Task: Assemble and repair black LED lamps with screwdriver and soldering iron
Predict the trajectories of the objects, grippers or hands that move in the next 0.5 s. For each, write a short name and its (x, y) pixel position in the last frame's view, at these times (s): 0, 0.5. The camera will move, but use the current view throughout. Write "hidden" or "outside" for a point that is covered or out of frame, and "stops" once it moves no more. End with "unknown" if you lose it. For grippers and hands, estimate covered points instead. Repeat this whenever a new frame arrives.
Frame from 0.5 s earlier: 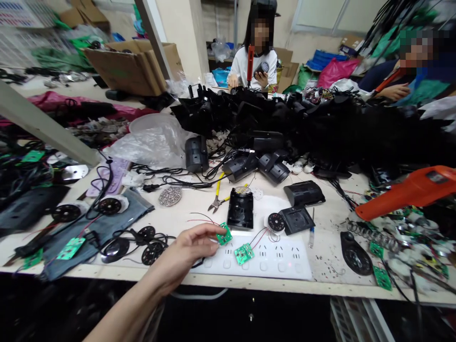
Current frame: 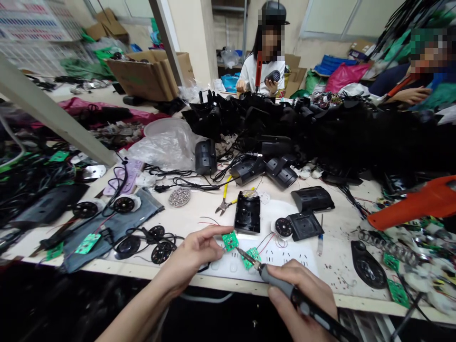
grey and black soldering iron: (294, 294) (275, 283)

